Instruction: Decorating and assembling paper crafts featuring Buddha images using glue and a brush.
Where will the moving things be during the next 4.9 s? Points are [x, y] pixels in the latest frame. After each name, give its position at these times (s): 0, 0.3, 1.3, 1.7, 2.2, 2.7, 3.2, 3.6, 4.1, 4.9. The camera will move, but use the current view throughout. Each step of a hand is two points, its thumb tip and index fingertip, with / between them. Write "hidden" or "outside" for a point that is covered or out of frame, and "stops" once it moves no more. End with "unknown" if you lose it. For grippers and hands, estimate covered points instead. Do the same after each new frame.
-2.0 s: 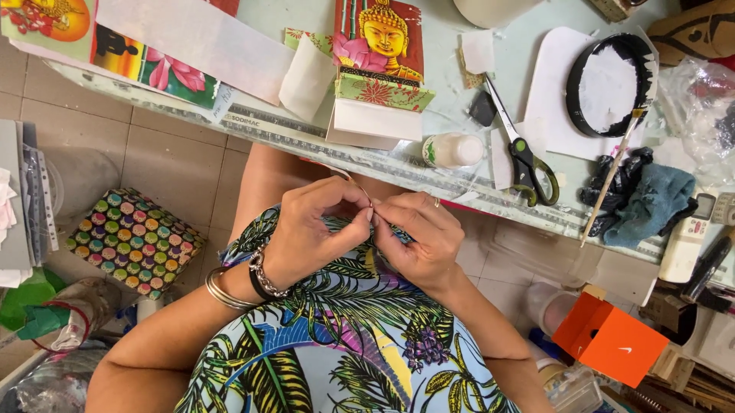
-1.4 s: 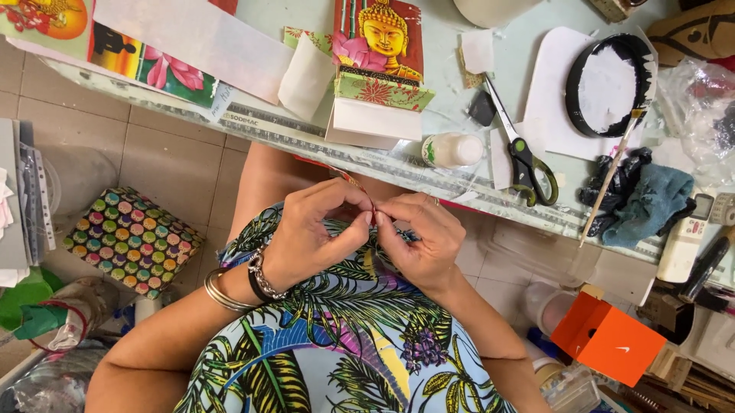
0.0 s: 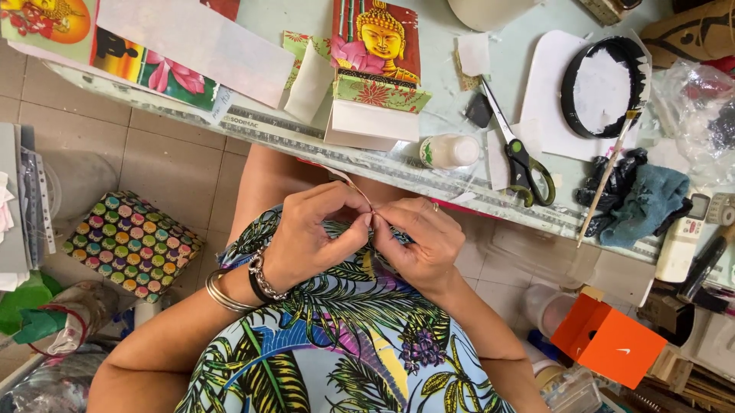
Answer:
red floral paper strip: [351, 184] [354, 184] [348, 171] [355, 175] [362, 186] [362, 196] [352, 229] [348, 223] [358, 224] [318, 84]
thin white backing paper strip: hidden hidden hidden hidden [390, 210] [398, 207] [481, 213] [589, 183] [582, 175] [607, 169]
left hand: [369, 214]/[369, 218] [374, 219]/[371, 219] [369, 221]/[354, 222] [379, 234]/[359, 204] [357, 216]/[354, 214] [360, 214]/[355, 224] [289, 237]/[290, 236] [281, 230]/[280, 233] [320, 222]/[309, 228] [276, 85]/[288, 94]
right hand: [373, 210]/[376, 214] [375, 211]/[376, 215] [391, 215]/[388, 213] [378, 217]/[377, 212] [409, 213]/[405, 209] [425, 206]/[429, 198] [517, 207]/[530, 200] [615, 204]/[623, 200] [582, 191]/[601, 181] [543, 179]/[571, 169]

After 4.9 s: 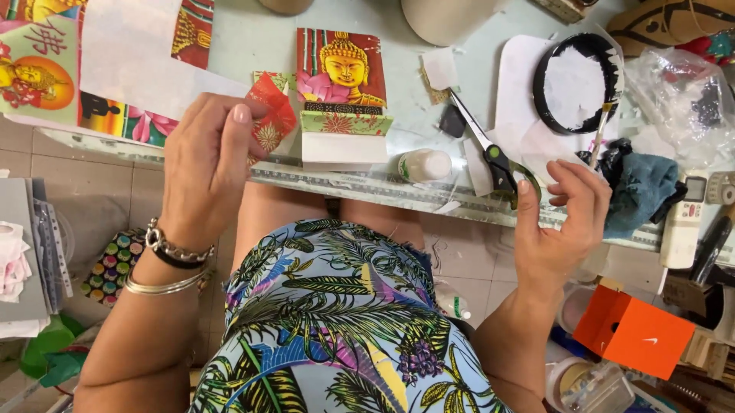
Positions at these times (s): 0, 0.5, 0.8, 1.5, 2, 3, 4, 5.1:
red floral paper strip: [266, 117] [272, 115] [250, 125] stops
thin white backing paper strip: [544, 155] [544, 155] [544, 155] [544, 155] [544, 155] [544, 155] [544, 155] [614, 193]
small white glue bottle: [419, 166] [419, 166] [418, 170] [414, 193] [398, 214] [399, 235] [428, 186] [431, 190]
small white bottle cap: [438, 165] [438, 165] [437, 171] [445, 199] [422, 220] [476, 232] [462, 160] [462, 160]
long wooden paintbrush: [596, 155] [596, 155] [596, 155] [596, 155] [596, 155] [596, 155] [596, 155] [669, 171]
left hand: [245, 117]/[259, 122] [270, 128]/[268, 115] [265, 133]/[268, 128] [369, 222]/[367, 209] [398, 225]/[395, 196] [415, 265]/[418, 225] [435, 195]/[448, 162] [413, 199]/[446, 169]
right hand: [521, 180]/[547, 168] [440, 186]/[470, 161] [409, 183]/[448, 143] [425, 198]/[446, 177] [408, 225]/[428, 204] [462, 249]/[465, 206] [557, 174]/[569, 168] [613, 169]/[695, 148]

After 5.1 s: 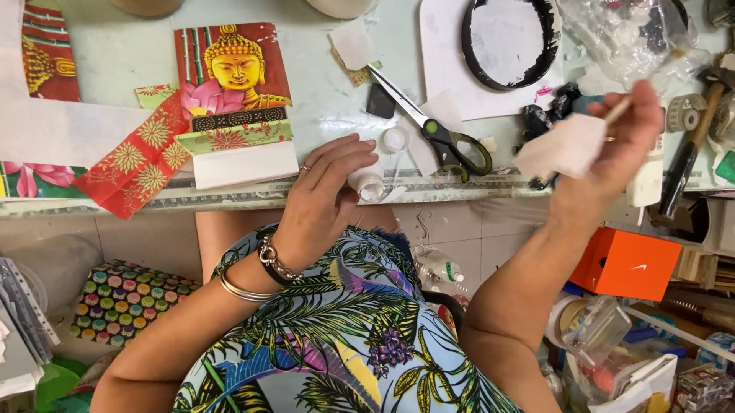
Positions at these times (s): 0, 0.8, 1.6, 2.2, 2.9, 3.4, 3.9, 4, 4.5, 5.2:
thin white backing paper strip: [560, 147] [513, 128] stops
small white glue bottle: [367, 182] [370, 181] [371, 185] [370, 186] [368, 180] [362, 160] [354, 159] [354, 159] [365, 111] [373, 114]
long wooden paintbrush: [614, 112] [616, 233] [439, 262] [440, 256] [488, 275] [512, 275] [459, 209] [434, 175] [421, 115] [473, 244]
left hand: [352, 195]/[373, 160] [354, 195]/[376, 154] [361, 180]/[378, 152] [367, 182]/[378, 153] [362, 179]/[373, 147] [365, 186]/[347, 129] [332, 227]/[323, 204] [305, 225]/[292, 219] [240, 187]/[158, 138] [258, 187]/[273, 176]
right hand: [558, 120]/[636, 83] [591, 199]/[601, 193] [393, 212]/[393, 207] [392, 209]/[391, 203] [446, 236]/[445, 233] [511, 277]/[512, 250] [422, 205]/[447, 186] [363, 184]/[410, 158] [341, 131]/[402, 91] [429, 228]/[426, 223]

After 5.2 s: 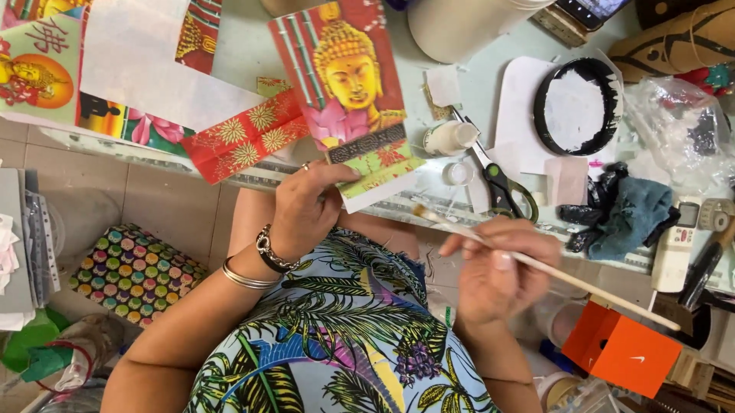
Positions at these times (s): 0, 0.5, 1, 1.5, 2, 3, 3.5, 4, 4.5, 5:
long wooden paintbrush: [540, 266] [469, 244] [469, 251] [510, 245] [495, 259] [521, 264] [582, 247] [562, 214] [484, 250] [455, 281]
right hand: [502, 244]/[496, 240] [426, 223]/[423, 219] [422, 224]/[416, 219] [465, 212]/[466, 210] [449, 216]/[448, 216] [455, 223]/[452, 226] [542, 201]/[534, 201] [527, 173]/[522, 169] [434, 218]/[428, 220] [407, 239]/[402, 248]

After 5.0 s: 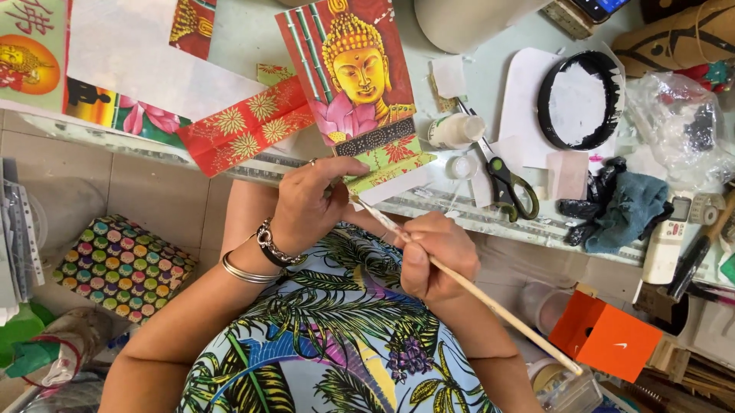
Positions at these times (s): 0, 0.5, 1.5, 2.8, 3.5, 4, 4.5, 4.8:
long wooden paintbrush: [462, 282] [458, 277] [429, 272] [428, 274] [424, 281] [432, 270] [442, 274] [451, 257]
Buddha-decorated craft stand: [356, 99] [353, 96] [349, 106] [352, 113] [353, 114] [354, 113] [361, 117] [371, 123]
left hand: [337, 175]/[367, 166] [339, 174]/[367, 162] [351, 172]/[350, 146] [353, 176]/[348, 147] [354, 177]/[349, 148] [359, 178]/[351, 148] [352, 183]/[353, 150] [349, 187]/[353, 153]
right hand: [412, 240]/[407, 248] [417, 235]/[408, 240] [388, 238]/[393, 227] [391, 231]/[397, 228] [387, 237]/[392, 233] [391, 231]/[396, 225] [399, 233]/[397, 231] [408, 219]/[403, 220]

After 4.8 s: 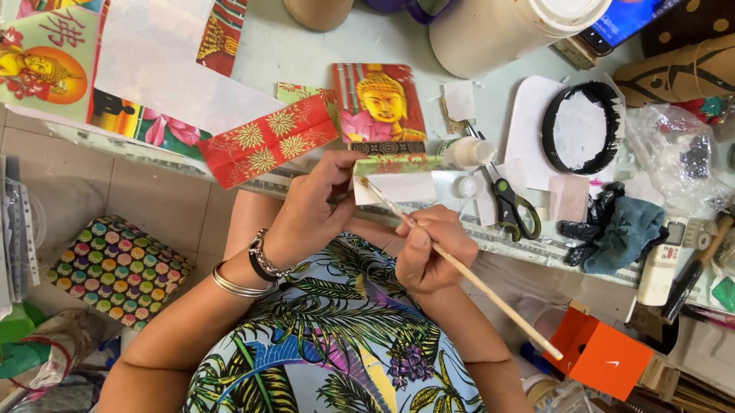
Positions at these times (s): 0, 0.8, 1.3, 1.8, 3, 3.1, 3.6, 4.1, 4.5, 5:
red floral paper strip: [268, 141] [268, 141] [268, 141] [268, 141] [268, 141] [268, 141] [271, 133] [270, 148] [348, 244] [376, 242]
long wooden paintbrush: [457, 265] [534, 244] [524, 156] [584, 158] [549, 154] [543, 151] [488, 262] [461, 228] [457, 209] [457, 209]
left hand: [357, 193]/[363, 160] [353, 198]/[357, 150] [354, 198]/[354, 153] [354, 199]/[354, 156] [352, 199]/[353, 156] [351, 196]/[353, 153] [257, 158]/[239, 127] [240, 147]/[231, 146] [285, 263]/[288, 242] [354, 236]/[353, 223]
right hand: [417, 227]/[411, 227] [483, 208]/[466, 216] [448, 151]/[440, 167] [513, 151]/[504, 164] [479, 155]/[472, 164] [472, 155]/[466, 163] [476, 231]/[472, 233] [461, 221]/[448, 206] [420, 313]/[467, 224] [451, 246]/[454, 219]

